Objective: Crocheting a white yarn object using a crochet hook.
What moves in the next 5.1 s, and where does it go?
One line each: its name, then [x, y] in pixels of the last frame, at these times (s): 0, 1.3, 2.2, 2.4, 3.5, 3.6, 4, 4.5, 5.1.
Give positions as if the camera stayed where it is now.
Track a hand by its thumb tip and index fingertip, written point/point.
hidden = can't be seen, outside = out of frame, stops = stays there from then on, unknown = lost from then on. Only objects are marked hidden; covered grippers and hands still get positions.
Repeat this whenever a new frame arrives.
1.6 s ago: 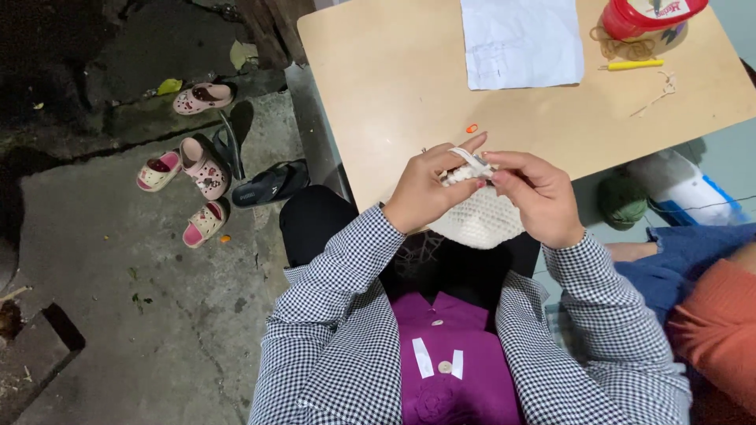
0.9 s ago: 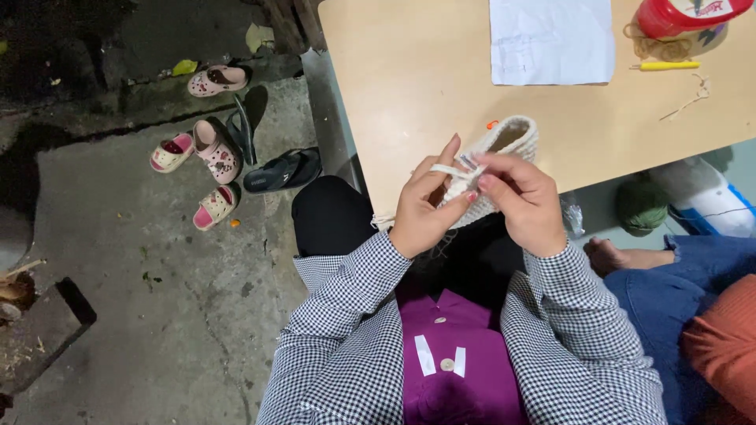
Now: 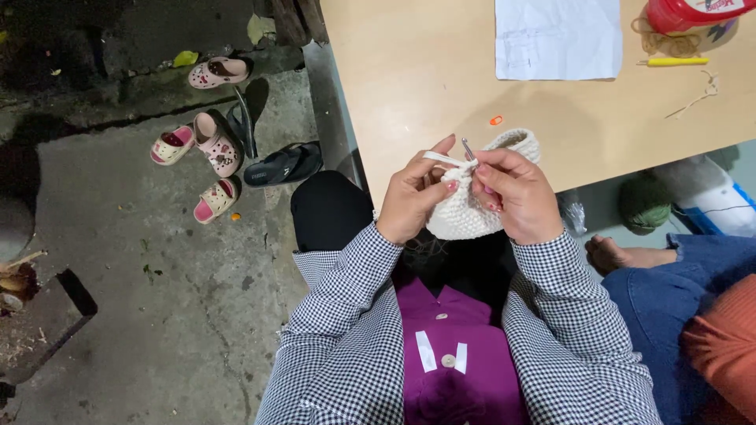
white crocheted pouch: [472, 198] [476, 197] [519, 187] [513, 181] [509, 188] [508, 187] [503, 184] [472, 166] [464, 155]
pink-handled crochet hook: [475, 163] [477, 187] [518, 214] [516, 212] [495, 198] [495, 198] [492, 210] [489, 227] [497, 231]
left hand: [457, 187]/[453, 155] [460, 207]/[472, 169] [476, 207]/[477, 194] [471, 202]/[485, 172] [460, 204]/[471, 180] [462, 208]/[470, 172] [457, 204]/[448, 155] [459, 234]/[449, 183] [472, 209]/[481, 213]
right hand: [479, 169]/[474, 155] [481, 192]/[476, 176] [523, 219]/[495, 202] [522, 215]/[496, 197] [498, 204]/[482, 178] [499, 202]/[484, 177] [496, 217]/[483, 197] [481, 229]/[480, 206] [468, 238]/[478, 220]

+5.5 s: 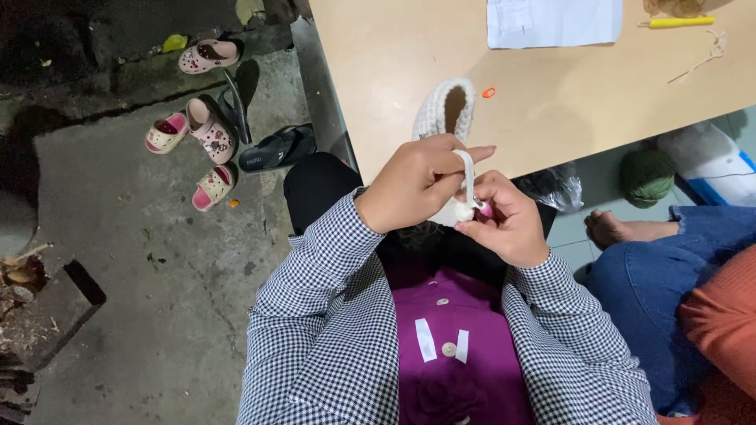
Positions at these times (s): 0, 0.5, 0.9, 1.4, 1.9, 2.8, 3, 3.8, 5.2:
white crocheted pouch: [444, 128] [441, 140] [438, 140] [437, 138] [437, 138] [487, 128] [507, 148] [463, 178] [453, 135]
pink-handled crochet hook: [484, 209] [480, 216] [477, 212] [487, 207] [497, 204] [498, 211] [500, 183] [470, 153] [444, 190]
left hand: [458, 168]/[457, 190] [459, 237]/[474, 184] [466, 239]/[488, 143] [480, 237]/[478, 192] [495, 231]/[512, 135] [482, 226]/[512, 142] [472, 202]/[479, 111] [442, 163]/[403, 81] [425, 178]/[396, 148]
right hand: [455, 225]/[461, 202] [463, 230]/[460, 205] [463, 221]/[460, 206] [469, 221]/[469, 202] [478, 211]/[486, 199] [483, 216]/[489, 203] [493, 193]/[494, 175] [471, 157]/[468, 140] [445, 196]/[437, 169]

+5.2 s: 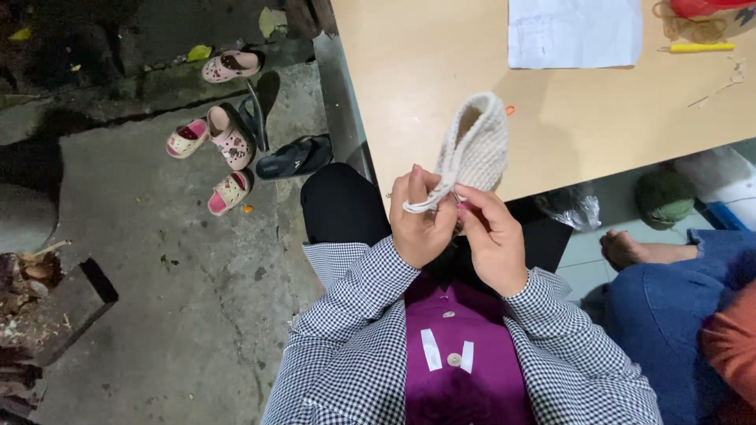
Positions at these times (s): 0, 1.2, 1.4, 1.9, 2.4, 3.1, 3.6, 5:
white crocheted pouch: [472, 151] [491, 159] [491, 157] [486, 155] [485, 154] [497, 169] [479, 205] [487, 214]
pink-handled crochet hook: [462, 204] [460, 203] [463, 201] [468, 203] [499, 193] [502, 192] [502, 189] [506, 197]
left hand: [443, 192]/[417, 162] [443, 201]/[379, 123] [438, 200]/[386, 115] [438, 195]/[406, 116] [447, 183]/[446, 120] [456, 183]/[466, 101] [463, 183]/[477, 125] [492, 200]/[495, 141]
right hand: [462, 210]/[455, 183] [460, 206]/[460, 192] [464, 204]/[460, 187] [467, 206]/[458, 183] [502, 195]/[464, 174] [518, 200]/[485, 181] [507, 195]/[494, 179] [507, 203]/[503, 172]

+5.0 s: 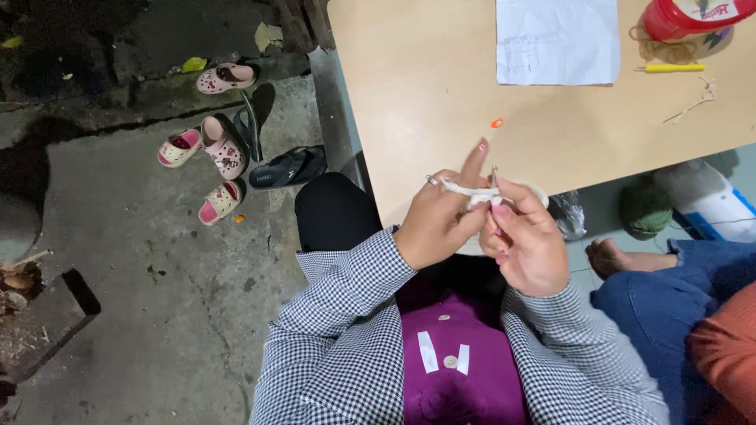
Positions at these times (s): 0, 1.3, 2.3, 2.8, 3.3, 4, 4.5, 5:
white crocheted pouch: [478, 218] [471, 260] [461, 269] [470, 272] [472, 276] [479, 274] [482, 280] [482, 282]
pink-handled crochet hook: [496, 203] [508, 215] [521, 233] [520, 231] [527, 233] [521, 230] [526, 232] [528, 230]
left hand: [483, 206]/[486, 149] [481, 231]/[494, 199] [473, 241]/[468, 233] [485, 241]/[470, 227] [480, 241]/[469, 227] [492, 247]/[477, 229] [492, 248]/[481, 235] [493, 250]/[484, 238]
right hand: [497, 209]/[493, 180] [515, 218]/[511, 210] [529, 239]/[530, 232] [527, 236]/[522, 227] [539, 238]/[537, 237] [527, 234]/[520, 225] [535, 234]/[528, 225] [552, 226]/[534, 227]

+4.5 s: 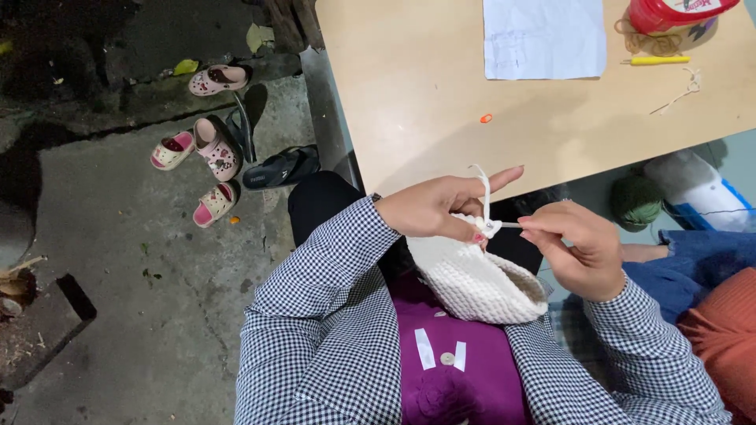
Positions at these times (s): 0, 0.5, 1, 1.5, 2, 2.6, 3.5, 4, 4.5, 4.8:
white crocheted pouch: [475, 274] [474, 276] [472, 276] [471, 275] [473, 275] [467, 276] [477, 203] [479, 201] [465, 185] [449, 182]
pink-handled crochet hook: [517, 226] [520, 223] [523, 224] [524, 234] [515, 229] [529, 238] [506, 169] [532, 178] [520, 170] [497, 177]
left hand: [484, 241]/[473, 229] [485, 243]/[476, 232] [485, 242]/[476, 233] [481, 246]/[514, 226] [485, 246]/[467, 223] [477, 250]/[488, 246] [486, 200]/[495, 164] [512, 207]/[508, 180] [467, 176]/[461, 143] [473, 180]/[479, 165]
right hand: [526, 227]/[520, 218] [543, 219]/[525, 220] [554, 221]/[528, 225] [537, 240]/[527, 226] [521, 234]/[516, 223] [548, 242]/[537, 234] [508, 170]/[496, 148] [495, 211]/[509, 164] [495, 187]/[507, 167] [473, 197]/[482, 174]

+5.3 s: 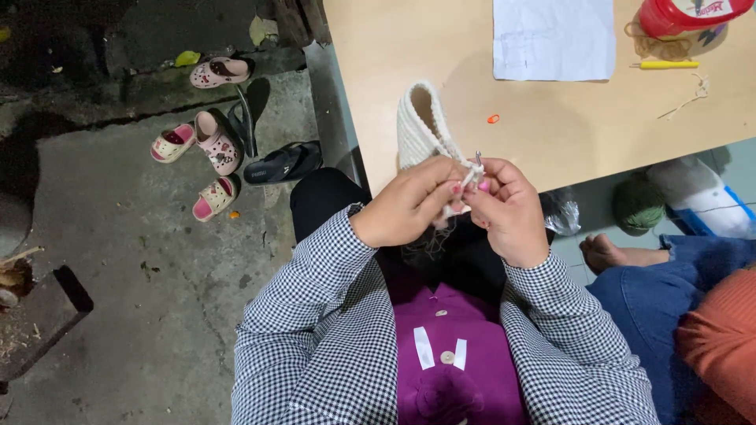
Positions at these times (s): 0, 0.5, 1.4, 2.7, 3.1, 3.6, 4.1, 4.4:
white crocheted pouch: [432, 153] [451, 169] [461, 167] [466, 165] [459, 164] [452, 166] stops
pink-handled crochet hook: [483, 182] [483, 174] [486, 185] [531, 214] [529, 221] [526, 223] [530, 229] [536, 229]
left hand: [460, 185]/[461, 195] [474, 190]/[467, 161] [462, 191]/[479, 176] [452, 207]/[470, 196] [473, 209]/[479, 199] [476, 210]/[474, 203] [476, 216]/[475, 215] [476, 219]/[477, 215]
right hand: [464, 191]/[472, 164] [486, 182]/[482, 155] [493, 187]/[488, 174] [534, 210]/[486, 198] [532, 225]/[497, 202] [524, 226]/[493, 203] [533, 237]/[496, 216] [536, 233]/[502, 214]

